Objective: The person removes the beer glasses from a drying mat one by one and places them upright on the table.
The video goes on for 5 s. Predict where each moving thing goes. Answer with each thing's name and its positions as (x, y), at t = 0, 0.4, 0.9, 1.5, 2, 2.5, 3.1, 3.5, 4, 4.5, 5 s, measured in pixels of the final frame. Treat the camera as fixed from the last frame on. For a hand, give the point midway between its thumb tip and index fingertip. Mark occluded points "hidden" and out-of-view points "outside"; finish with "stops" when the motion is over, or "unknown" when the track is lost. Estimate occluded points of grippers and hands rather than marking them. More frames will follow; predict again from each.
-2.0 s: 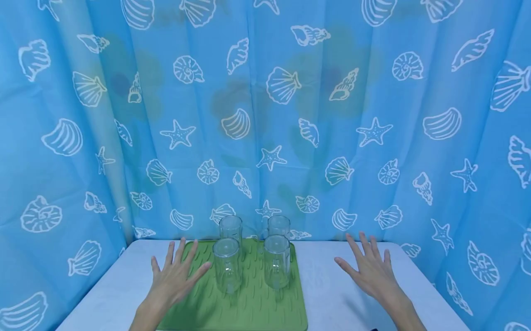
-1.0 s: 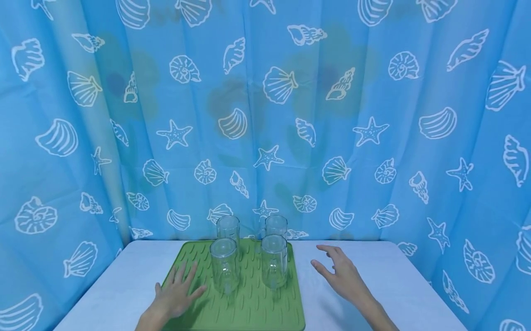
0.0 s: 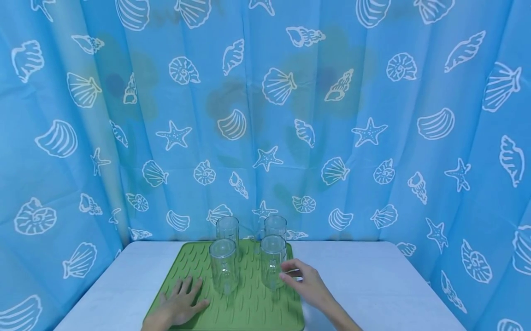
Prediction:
clear glass beer mug: (274, 262) (274, 262) (274, 262) (275, 262) (275, 260) (277, 254) (280, 243) (284, 236) (288, 228) stops
left hand: (213, 285) (213, 287) (213, 287) (213, 286) (213, 286) (213, 287) (213, 286) (208, 266) (222, 244) (252, 231) (267, 227)
right hand: (283, 265) (277, 269) (273, 273) (274, 272) (275, 270) (278, 265) (281, 255) (285, 249) (292, 241) (297, 234) (298, 233)

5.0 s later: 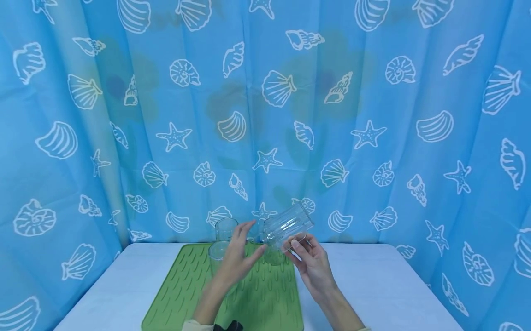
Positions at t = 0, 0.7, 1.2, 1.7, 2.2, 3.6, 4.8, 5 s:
clear glass beer mug: (288, 226) (286, 226) (284, 227) (284, 228) (281, 226) (279, 242) (281, 247) (280, 247)
left hand: (267, 229) (267, 226) (269, 225) (270, 223) (267, 221) (270, 221) (278, 229) (279, 231)
right hand: (297, 235) (296, 235) (297, 235) (296, 235) (292, 237) (296, 241) (289, 258) (289, 260)

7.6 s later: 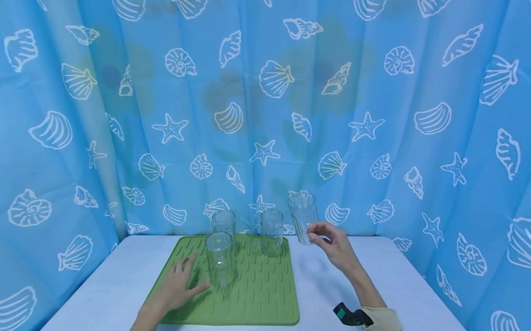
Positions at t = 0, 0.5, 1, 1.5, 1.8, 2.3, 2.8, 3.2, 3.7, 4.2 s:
clear glass beer mug: (304, 218) (305, 219) (306, 220) (307, 226) (306, 228) (306, 234) stops
left hand: (210, 263) (212, 276) (212, 280) unknown

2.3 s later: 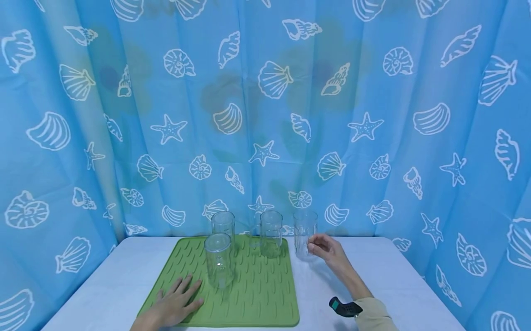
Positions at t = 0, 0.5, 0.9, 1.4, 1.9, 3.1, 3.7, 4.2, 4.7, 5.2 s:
right hand: (311, 240) (309, 241) (308, 241) (308, 241) (308, 241) (294, 230) (271, 243) (254, 252) (240, 261) (230, 268)

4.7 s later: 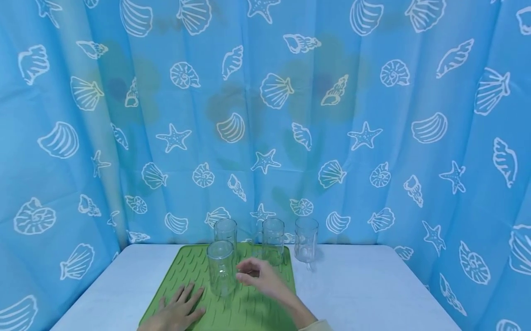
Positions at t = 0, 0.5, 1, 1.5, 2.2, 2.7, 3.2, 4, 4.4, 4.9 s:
clear glass beer mug: (222, 268) (222, 268) (222, 268) (222, 268) (226, 266) (235, 259) (250, 246) (268, 234) (276, 231) (278, 229)
right hand: (242, 268) (232, 275) (227, 277) (227, 279) (231, 277) (241, 271) (255, 258) (274, 246) (282, 243) (284, 240)

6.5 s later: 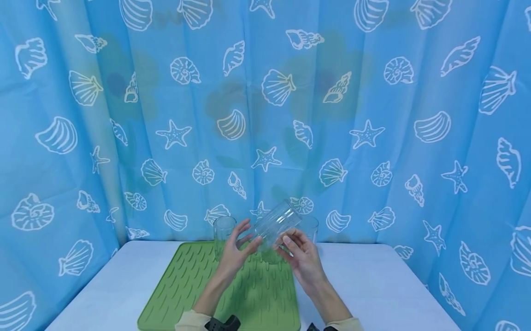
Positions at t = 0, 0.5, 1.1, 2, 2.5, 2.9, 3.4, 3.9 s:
right hand: (288, 233) (292, 232) (290, 231) (291, 231) (305, 227) (309, 217) (286, 220) (283, 228)

